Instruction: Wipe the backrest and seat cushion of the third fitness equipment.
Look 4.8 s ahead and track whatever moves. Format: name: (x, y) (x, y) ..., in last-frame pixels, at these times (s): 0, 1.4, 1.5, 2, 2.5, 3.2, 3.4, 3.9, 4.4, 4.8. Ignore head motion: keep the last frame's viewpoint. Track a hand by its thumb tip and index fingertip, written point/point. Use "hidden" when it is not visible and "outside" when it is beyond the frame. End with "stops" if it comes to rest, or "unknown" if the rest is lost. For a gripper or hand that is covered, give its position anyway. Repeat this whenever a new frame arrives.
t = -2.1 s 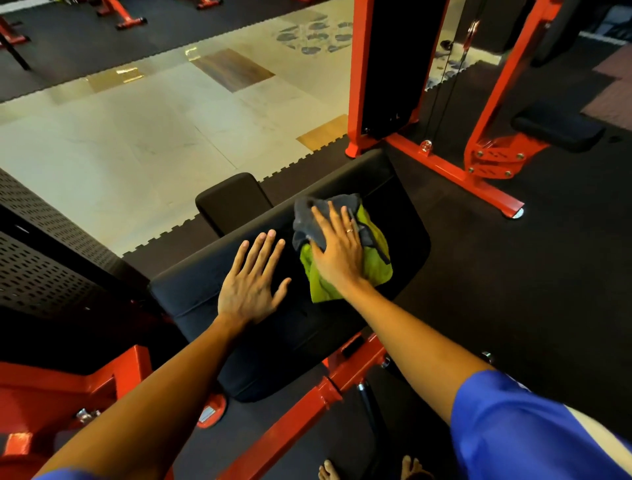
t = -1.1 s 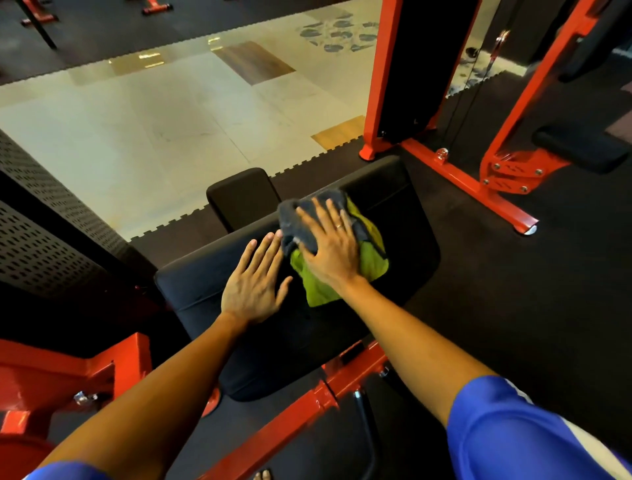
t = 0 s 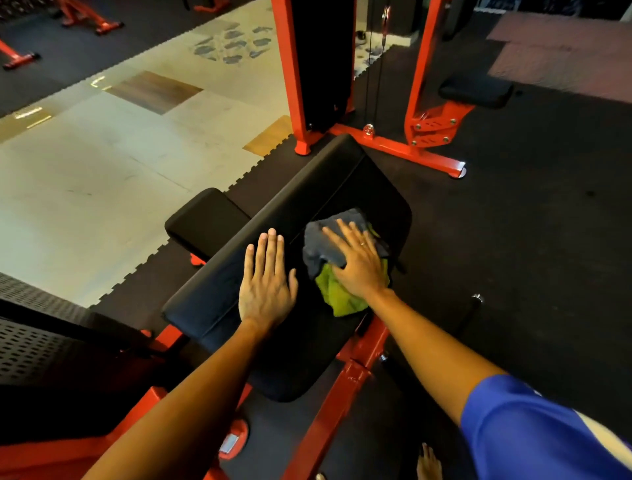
grey and green microfiber cloth: (346, 261) (344, 303) (337, 317) (346, 311) (350, 307) (320, 339) (293, 376) (329, 326) (307, 352) (303, 307)
left hand: (291, 270)/(274, 238) (295, 303)/(293, 269) (294, 303)/(293, 270) (295, 303)/(293, 269) (294, 304)/(292, 271) (287, 316)/(284, 281) (287, 315)/(284, 281) (269, 318)/(265, 285) (248, 317)/(240, 285) (240, 309)/(229, 279)
right hand: (331, 258)/(332, 229) (346, 283)/(379, 283) (330, 303)/(365, 295) (355, 302)/(372, 315) (354, 301)/(380, 298) (323, 330)/(347, 318) (278, 368)/(316, 344) (324, 306)/(339, 282) (284, 342)/(295, 310) (273, 289)/(288, 266)

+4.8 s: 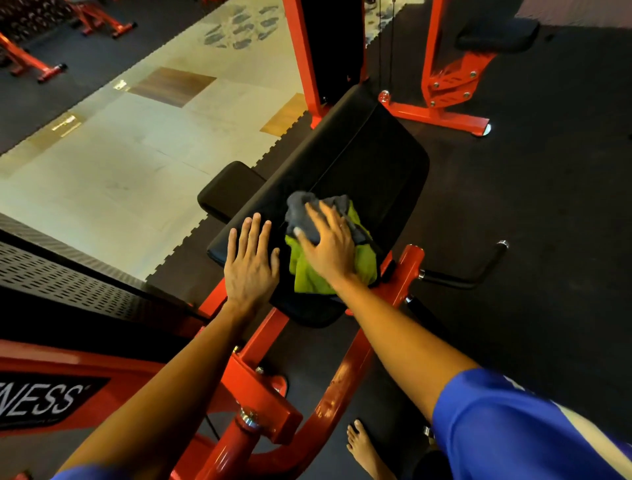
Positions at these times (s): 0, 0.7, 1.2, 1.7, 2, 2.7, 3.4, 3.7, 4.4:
grey and green microfiber cloth: (329, 243) (322, 218) (303, 200) (296, 207) (315, 184) (309, 199) (299, 209) (329, 188) (315, 183)
left hand: (273, 246)/(261, 222) (269, 240)/(248, 214) (260, 239)/(235, 219) (258, 239)/(232, 220) (260, 238)/(234, 220) (259, 238)/(234, 220) (260, 240)/(233, 220) (260, 238)/(233, 219) (251, 249)/(215, 249)
right hand: (301, 228)/(312, 208) (311, 214)/(290, 191) (285, 208)/(265, 184) (277, 214)/(257, 191) (285, 186)/(280, 165) (284, 203)/(274, 174) (279, 221)/(261, 196) (306, 189)/(293, 168) (289, 204)/(266, 183)

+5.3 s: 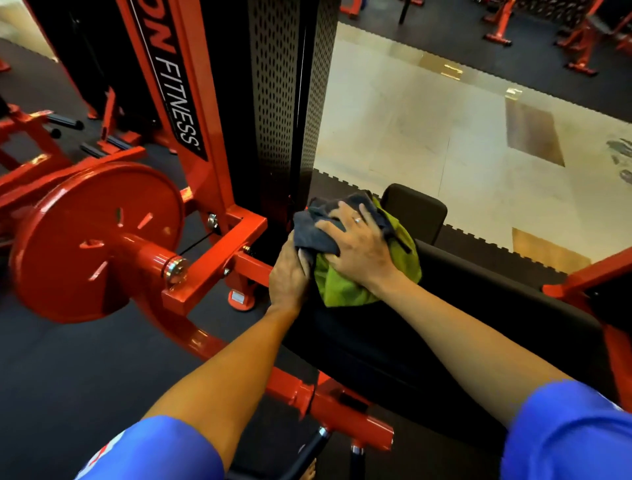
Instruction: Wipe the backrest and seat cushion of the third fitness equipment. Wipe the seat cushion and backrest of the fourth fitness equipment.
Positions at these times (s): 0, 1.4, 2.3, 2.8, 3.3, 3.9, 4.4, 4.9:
grey and green microfiber cloth: (357, 247) (340, 265) (322, 245) (320, 262) (315, 275) (307, 313) (259, 408) outside
left hand: (303, 248)/(295, 237) (275, 282)/(278, 273) (273, 290)/(277, 284) (264, 301)/(270, 294) (260, 312)/(268, 304) (236, 362)/(251, 358) (164, 438)/(182, 425) outside
right hand: (335, 250)/(330, 225) (317, 274)/(298, 250) (274, 268)/(283, 251) (277, 292)/(277, 270) (280, 298)/(280, 278) (276, 345)/(267, 318) (228, 391)/(220, 364) outside

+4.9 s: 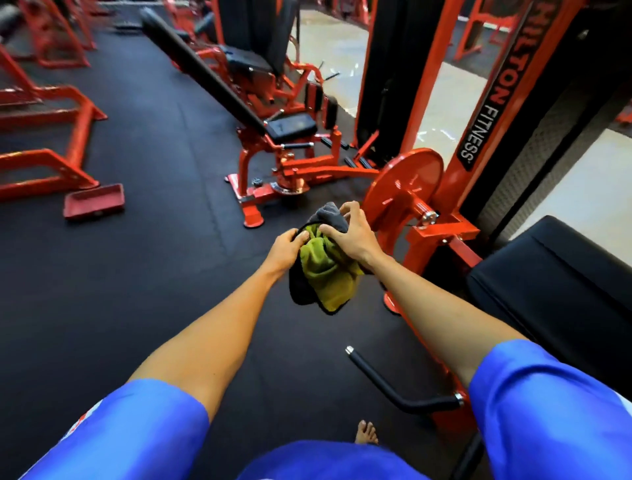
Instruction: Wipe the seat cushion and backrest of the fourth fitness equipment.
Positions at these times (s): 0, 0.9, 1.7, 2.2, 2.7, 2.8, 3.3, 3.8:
grey and green microfiber cloth: (326, 259) (243, 183) (246, 118) (253, 98) (271, 92) (276, 91) (304, 92) (340, 91)
left hand: (307, 235)/(309, 242) (227, 139)/(223, 134) (242, 97)/(236, 98) (245, 65)/(249, 78) (264, 61)/(270, 74) (273, 70)/(276, 81) (298, 90)/(301, 82) (338, 88)/(337, 85)
right hand: (320, 228)/(339, 215) (232, 145)/(233, 142) (253, 82)/(244, 81) (267, 68)/(268, 74) (277, 73)/(278, 80) (282, 71)/(282, 75) (311, 84)/(317, 80) (338, 89)/(345, 90)

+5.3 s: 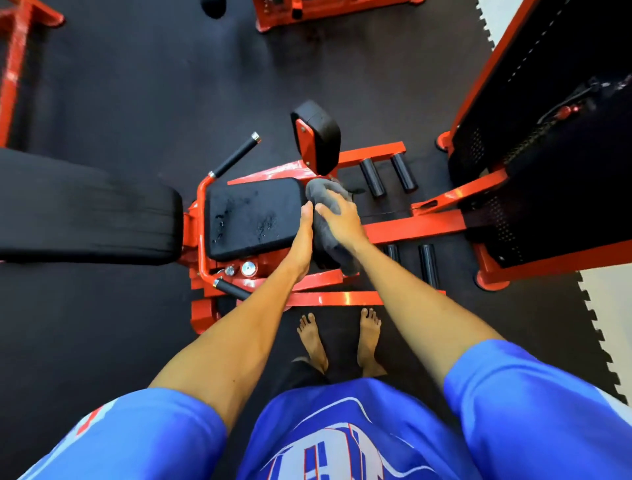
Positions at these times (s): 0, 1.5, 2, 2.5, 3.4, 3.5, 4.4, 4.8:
grey and green microfiber cloth: (331, 223) (331, 223) (345, 232) (352, 250) (341, 222) (338, 221) (336, 222) (339, 232)
left hand: (315, 207)/(325, 211) (311, 211)/(317, 209) (318, 218)/(319, 210) (322, 210)/(320, 217) (322, 208)/(322, 202) (322, 208)/(315, 194) (320, 211)/(314, 196) (318, 213)/(309, 202)
right hand: (318, 206)/(320, 195) (329, 207)/(323, 211) (343, 224)/(339, 229) (356, 256)/(353, 257) (341, 213)/(340, 214) (337, 209)/(335, 209) (331, 207)/(328, 212) (336, 213)/(333, 215)

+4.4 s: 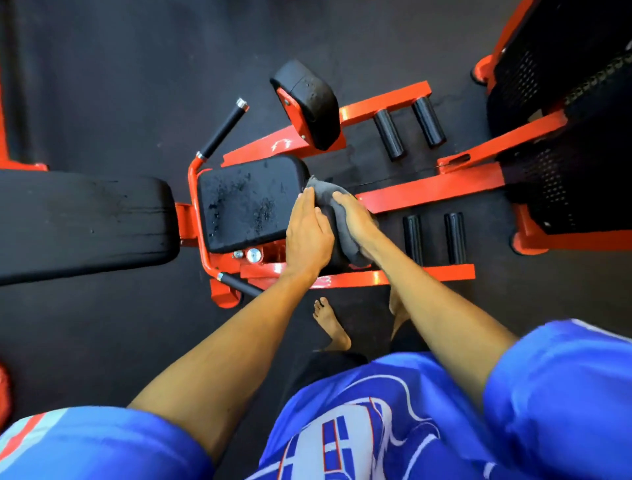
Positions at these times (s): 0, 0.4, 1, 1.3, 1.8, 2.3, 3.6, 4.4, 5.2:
grey and green microfiber cloth: (338, 216) (343, 225) (367, 175) (352, 129) (305, 76) (302, 67) (302, 76) (303, 72) (339, 102)
left hand: (314, 212)/(307, 191) (312, 214)/(301, 198) (280, 169)/(279, 167) (274, 125)/(282, 130) (274, 86)/(276, 78) (280, 86)/(268, 73) (278, 84)/(268, 72) (281, 72)/(284, 72) (283, 71)/(288, 83)
right hand: (330, 199)/(328, 202) (337, 204)/(335, 204) (374, 149)/(370, 153) (353, 91)/(354, 95) (301, 74)/(304, 69) (293, 83)/(292, 60) (286, 57)/(286, 65) (294, 51)/(294, 69) (346, 94)/(332, 102)

